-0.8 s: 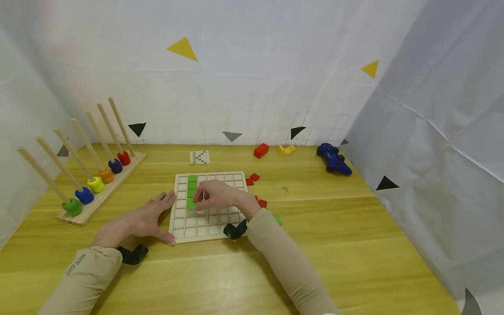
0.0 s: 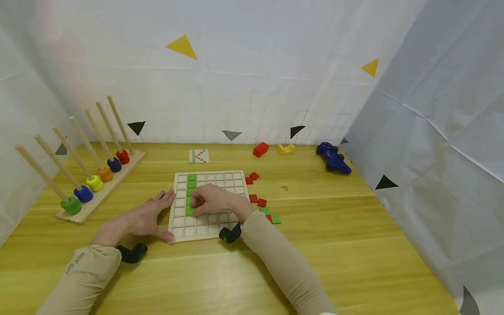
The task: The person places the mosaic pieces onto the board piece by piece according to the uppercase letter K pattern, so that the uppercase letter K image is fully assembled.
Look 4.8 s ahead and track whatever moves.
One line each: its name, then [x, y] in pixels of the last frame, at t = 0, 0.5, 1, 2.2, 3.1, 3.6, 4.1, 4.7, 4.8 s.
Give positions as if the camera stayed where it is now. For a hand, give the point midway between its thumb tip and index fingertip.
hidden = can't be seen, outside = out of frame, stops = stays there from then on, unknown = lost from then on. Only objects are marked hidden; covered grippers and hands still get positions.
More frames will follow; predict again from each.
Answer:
green square mosaic tile: [276, 220] [276, 220] [276, 220] [276, 220] [278, 212] [277, 206] stops
right hand: [197, 212] [199, 212] [198, 213] [272, 205] [283, 211] [284, 206] stops

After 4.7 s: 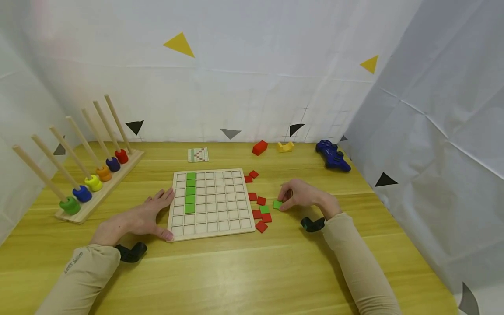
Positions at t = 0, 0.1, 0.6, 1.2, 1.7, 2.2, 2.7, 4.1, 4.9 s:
green square mosaic tile: [277, 205] [278, 205] [259, 198] [211, 196] [192, 210] [189, 219] stops
right hand: [284, 206] [284, 205] [264, 200] [219, 199] [200, 212] [197, 221] [196, 220] [255, 199] [269, 210]

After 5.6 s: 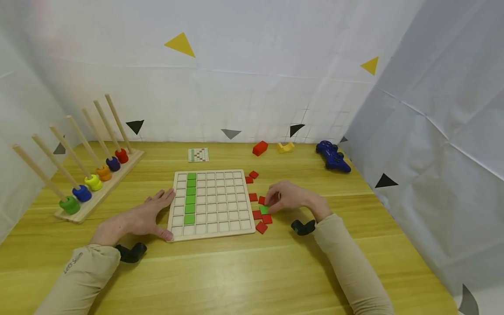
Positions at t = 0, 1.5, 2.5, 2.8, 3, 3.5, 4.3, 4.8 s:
green square mosaic tile: [264, 210] [265, 207] [201, 210] [192, 223] [188, 230] stops
right hand: [272, 210] [273, 208] [211, 212] [201, 223] [198, 230] [198, 230] [197, 231] [218, 195]

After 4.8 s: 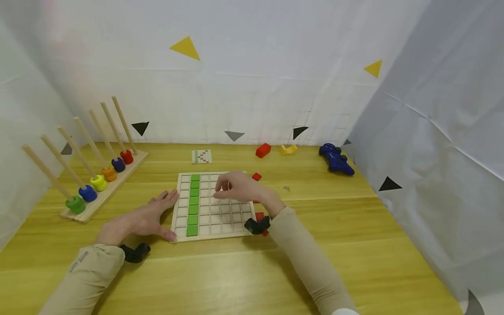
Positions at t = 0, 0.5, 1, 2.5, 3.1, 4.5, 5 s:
red square mosaic tile: [257, 177] [257, 176] [258, 176] [256, 175] [232, 176] stops
right hand: [221, 196] [255, 173] [261, 177] [261, 178] [239, 178] [235, 173] [256, 175]

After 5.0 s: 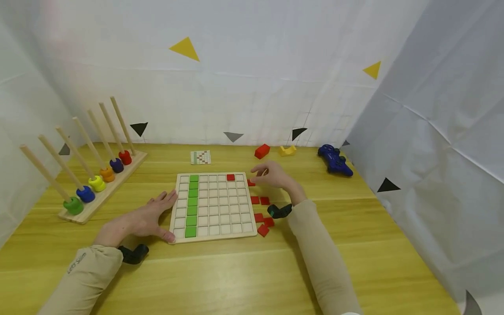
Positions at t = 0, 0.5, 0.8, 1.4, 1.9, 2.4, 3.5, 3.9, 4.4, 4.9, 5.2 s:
red square mosaic tile: [251, 183] [251, 182] [251, 183] [252, 184] [251, 185] [252, 182] [222, 185] stops
right hand: [255, 176] [257, 181] [257, 183] [257, 185] [258, 185] [257, 183] [228, 187] stops

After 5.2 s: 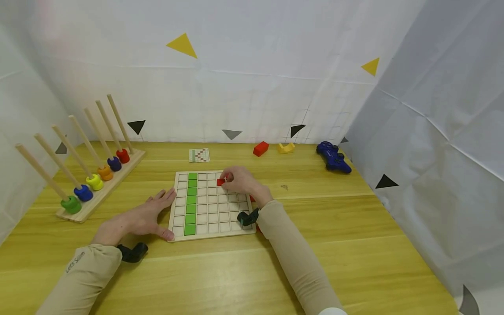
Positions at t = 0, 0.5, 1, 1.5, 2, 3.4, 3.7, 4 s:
red square mosaic tile: [264, 198] [264, 198] [264, 198] [263, 198] [263, 196] [240, 182] [224, 184] [213, 191]
right hand: [227, 184] [236, 177] [262, 188] [268, 198] [270, 197] [247, 185] [231, 187] [220, 192]

